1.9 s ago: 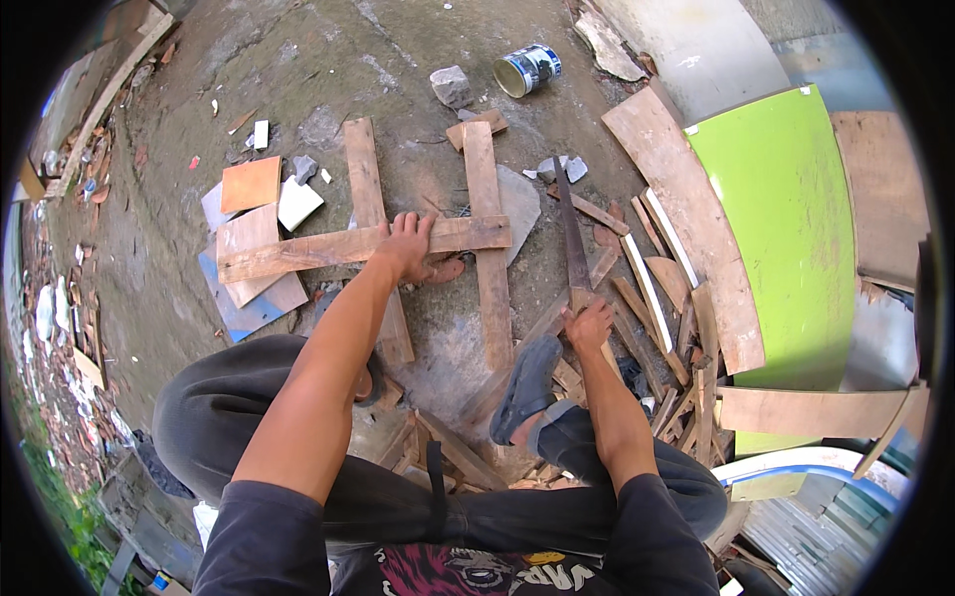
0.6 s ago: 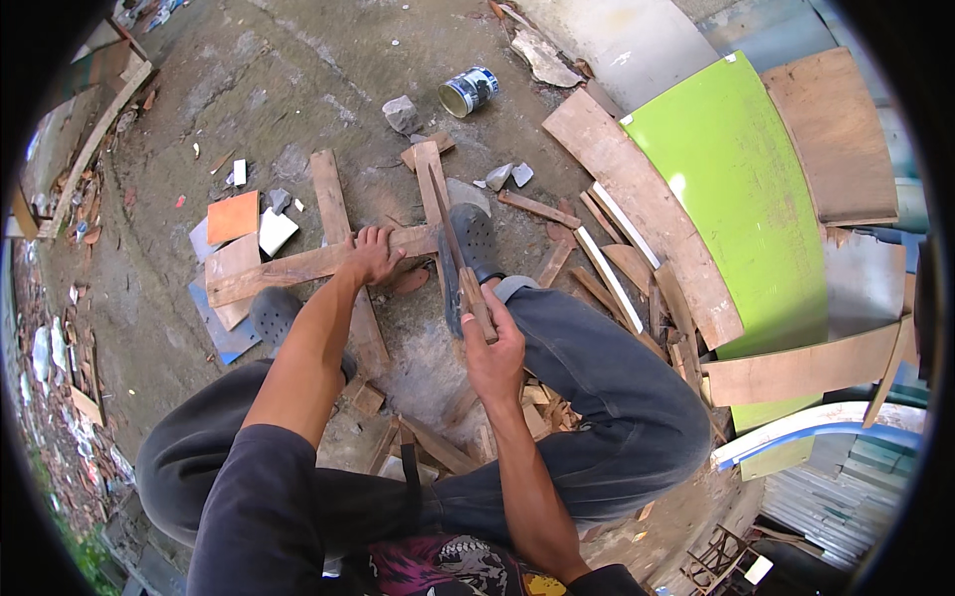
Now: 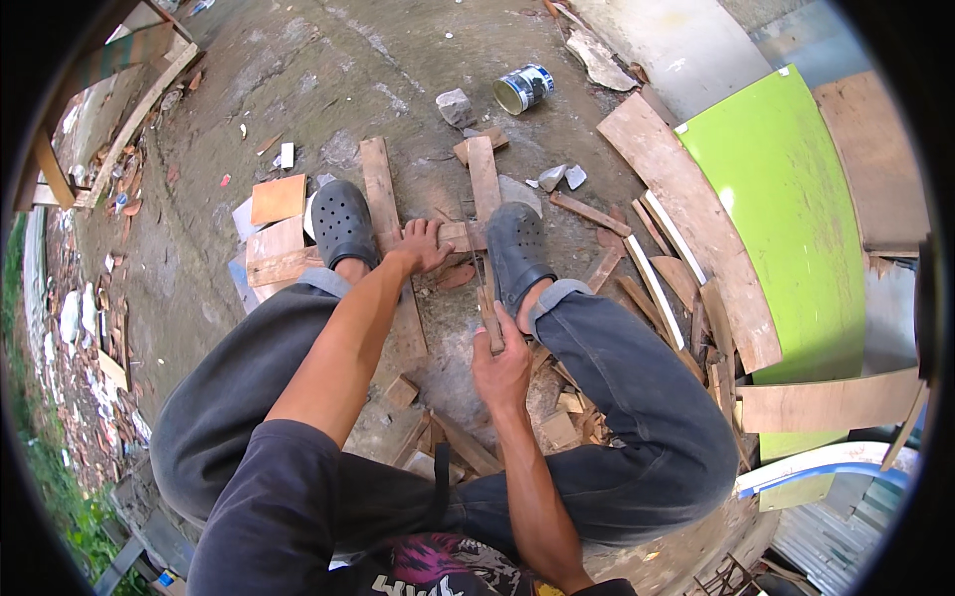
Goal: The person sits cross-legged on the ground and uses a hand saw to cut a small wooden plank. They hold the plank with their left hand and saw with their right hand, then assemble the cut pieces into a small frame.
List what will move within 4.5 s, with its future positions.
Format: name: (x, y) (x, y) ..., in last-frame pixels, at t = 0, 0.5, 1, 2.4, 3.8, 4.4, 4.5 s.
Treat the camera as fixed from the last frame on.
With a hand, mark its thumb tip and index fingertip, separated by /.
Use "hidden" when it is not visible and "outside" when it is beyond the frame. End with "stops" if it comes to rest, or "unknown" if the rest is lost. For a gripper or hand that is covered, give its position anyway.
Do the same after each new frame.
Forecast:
hand saw: (480, 286) (473, 296) (476, 287) (471, 250) (468, 227) (472, 263) (471, 226)
left hand: (453, 245)/(436, 221) (454, 259)/(439, 222) (445, 276)/(439, 223) (439, 290)/(439, 240) (453, 283)/(436, 225) stops
right hand: (482, 329)/(499, 305) (487, 347)/(498, 321) (485, 326)/(493, 307) (476, 266)/(475, 256) (476, 272)/(487, 259) (487, 300)/(492, 289) (485, 270)/(491, 257)

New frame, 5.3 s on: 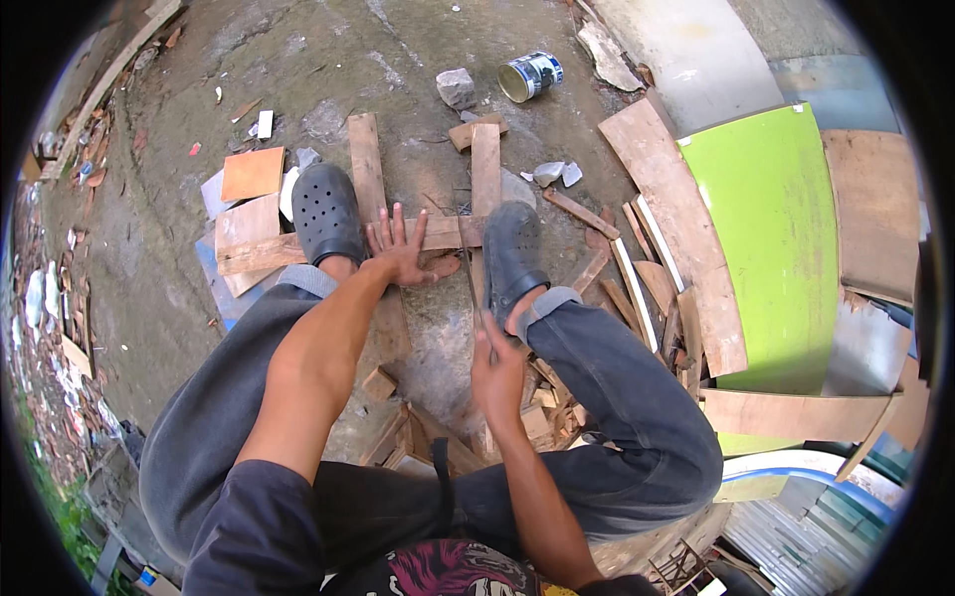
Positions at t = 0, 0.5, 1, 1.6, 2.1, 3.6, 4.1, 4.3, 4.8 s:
hand saw: (473, 291) (465, 252) (464, 246) (465, 292) (463, 227) (462, 240) (465, 275) (470, 240) (465, 234)
right hand: (479, 328)/(485, 309) (473, 307)/(480, 292) (479, 296)/(481, 283) (478, 342)/(480, 328) (471, 265)/(472, 283) (481, 291)/(483, 300) (485, 335)/(486, 342) (488, 294)/(489, 302) (482, 294)/(486, 303)

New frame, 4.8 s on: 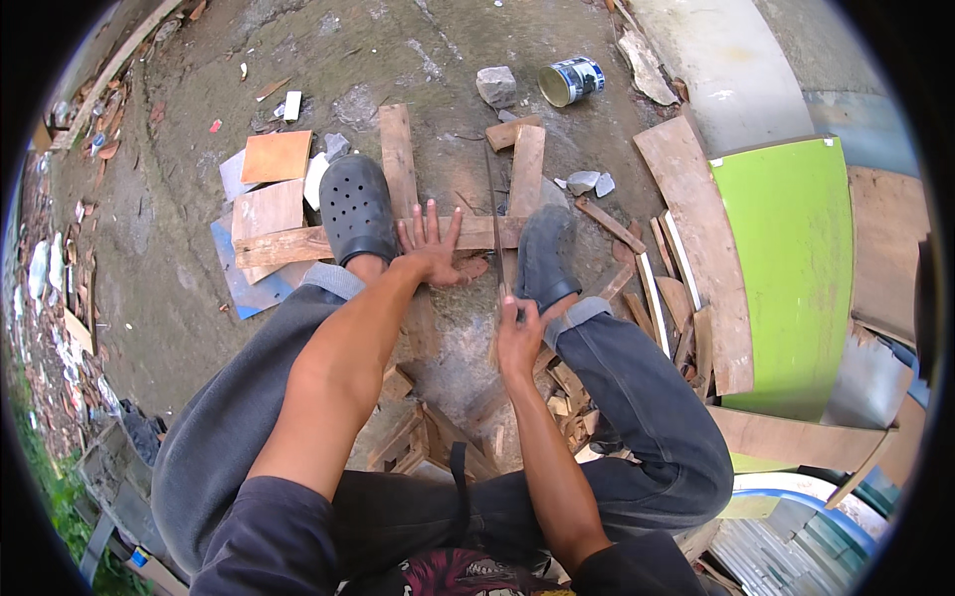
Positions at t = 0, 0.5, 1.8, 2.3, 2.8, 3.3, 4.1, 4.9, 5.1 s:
hand saw: (497, 238) (501, 223) (501, 240) (500, 224) (496, 225) (494, 239) (499, 227) (499, 268) (494, 228)
right hand: (511, 302)/(512, 310) (514, 276)/(510, 287) (518, 310)/(514, 317) (518, 278)/(515, 290) (511, 271)/(506, 283) (515, 301)/(514, 310) (517, 274)/(512, 289) (521, 333)/(517, 340) (513, 283)/(510, 295)

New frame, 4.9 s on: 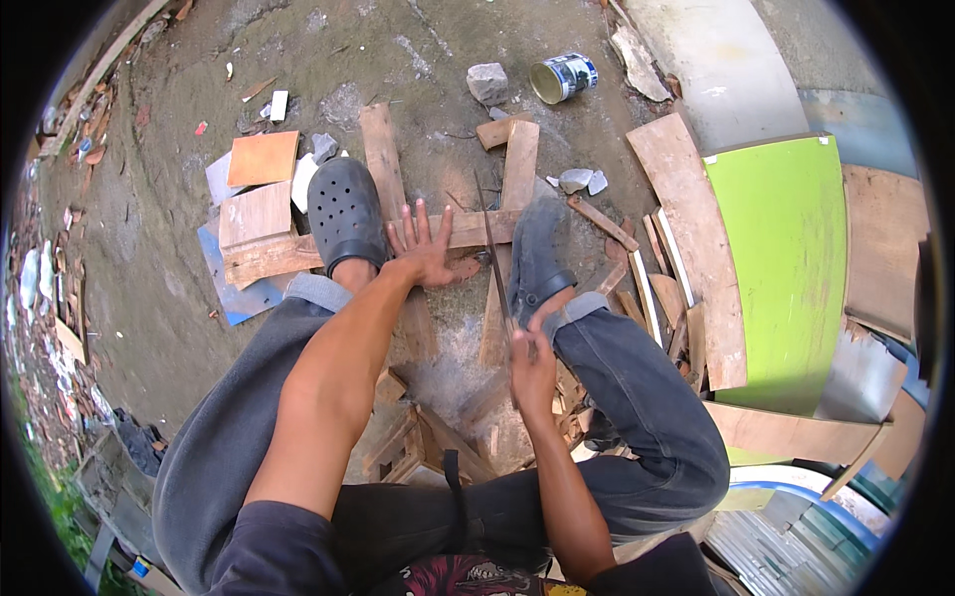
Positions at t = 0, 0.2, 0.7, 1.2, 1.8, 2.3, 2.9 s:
hand saw: (495, 268) (491, 228) (488, 236) (488, 232) (498, 246) (494, 248) (482, 273)
long wooden plank: (388, 240) (390, 239) (389, 234) (389, 237) (416, 237) (400, 235) (392, 229)
short wooden plank: (515, 200) (515, 200) (515, 200) (515, 200) (506, 242) (512, 249) (512, 249)
left hand: (468, 285)/(445, 208) (464, 279)/(446, 202) (456, 268)/(441, 194) (461, 261)/(439, 196) (502, 294)/(487, 285) (463, 237)/(455, 201) (474, 210)/(453, 175)
right hand: (518, 335)/(515, 342) (510, 283)/(508, 296) (494, 274)/(500, 285) (500, 271)/(503, 279) (508, 275)/(509, 285) (507, 274)/(507, 284) (496, 286)/(491, 293)

